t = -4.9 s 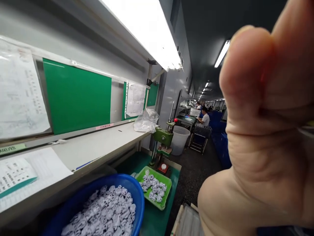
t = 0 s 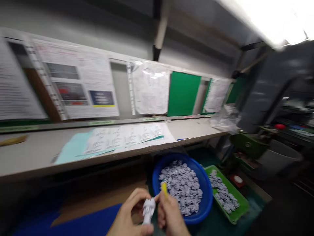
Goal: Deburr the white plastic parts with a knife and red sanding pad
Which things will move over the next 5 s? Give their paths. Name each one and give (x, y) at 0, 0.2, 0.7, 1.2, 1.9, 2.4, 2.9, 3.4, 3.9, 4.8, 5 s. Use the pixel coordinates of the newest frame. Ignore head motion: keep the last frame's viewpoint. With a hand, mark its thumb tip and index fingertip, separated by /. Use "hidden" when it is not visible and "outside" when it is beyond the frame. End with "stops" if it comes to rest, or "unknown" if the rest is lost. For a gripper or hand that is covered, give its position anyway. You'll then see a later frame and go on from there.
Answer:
white plastic part: (149, 210) (132, 204) (128, 211) (122, 215) (120, 227) (121, 217) (122, 220) (125, 210) (123, 205) stops
yellow utility knife: (164, 189) (166, 189) (144, 215) (141, 215) (137, 214) (145, 203) (151, 194) (143, 200) (142, 196) (151, 182) (150, 181)
left hand: outside/(151, 206) (137, 220)/(137, 192) (113, 209)/(130, 198) (112, 224)/(129, 202) outside/(128, 212) outside/(129, 204) outside/(134, 207) outside/(128, 200) (121, 226)/(124, 196) (111, 206)/(126, 195) (111, 198)/(126, 194)
right hand: (164, 191)/(153, 203) (160, 194)/(158, 185) (132, 221)/(134, 198) (143, 197)/(135, 195) (132, 219)/(122, 213) (146, 199)/(137, 195) (125, 231)/(143, 208) (126, 215)/(143, 208) (125, 209)/(140, 205) (120, 221)/(140, 200) (120, 217)/(141, 196)

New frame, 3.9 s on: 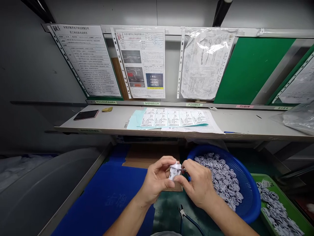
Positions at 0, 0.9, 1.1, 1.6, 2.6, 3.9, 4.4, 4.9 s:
yellow utility knife: (188, 171) (198, 162) (197, 162) (190, 166) (200, 164) outside outside outside
left hand: (175, 187)/(175, 165) (166, 168)/(175, 164) (164, 162)/(174, 163) (170, 172)/(178, 162) (166, 163)/(174, 160) unknown
right hand: (176, 175)/(185, 177) (173, 182)/(186, 173) (172, 179)/(186, 170) (174, 180)/(182, 168) (175, 174)/(189, 170) outside unknown

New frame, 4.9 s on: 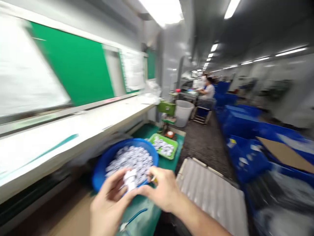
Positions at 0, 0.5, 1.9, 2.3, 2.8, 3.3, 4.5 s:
white plastic part: hidden (69, 216) hidden hidden hidden outside outside
yellow utility knife: (153, 179) (81, 208) hidden hidden hidden (105, 229) hidden
right hand: (135, 189)/(147, 183) (75, 233)/(104, 204) unknown

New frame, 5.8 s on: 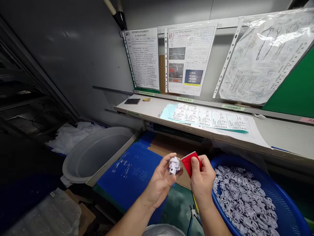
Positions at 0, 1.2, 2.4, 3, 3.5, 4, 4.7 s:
white plastic part: (174, 165) (172, 163) (171, 159) (169, 157) (171, 156) (175, 159) (178, 165)
red sanding pad: (191, 163) (196, 168) (192, 165) (191, 156) (174, 180) (196, 170) (193, 167)
left hand: (174, 174)/(173, 155) (176, 181)/(172, 155) (173, 171)/(170, 150) (173, 169)/(167, 151) (173, 164)/(172, 151) (174, 166)/(178, 154) (181, 178)/(178, 157)
right hand: (196, 156)/(195, 165) (194, 162)/(196, 172) (188, 160)/(191, 171) (191, 154)/(192, 153) (177, 181)/(172, 179) (194, 166)/(193, 168) (194, 163)/(192, 158)

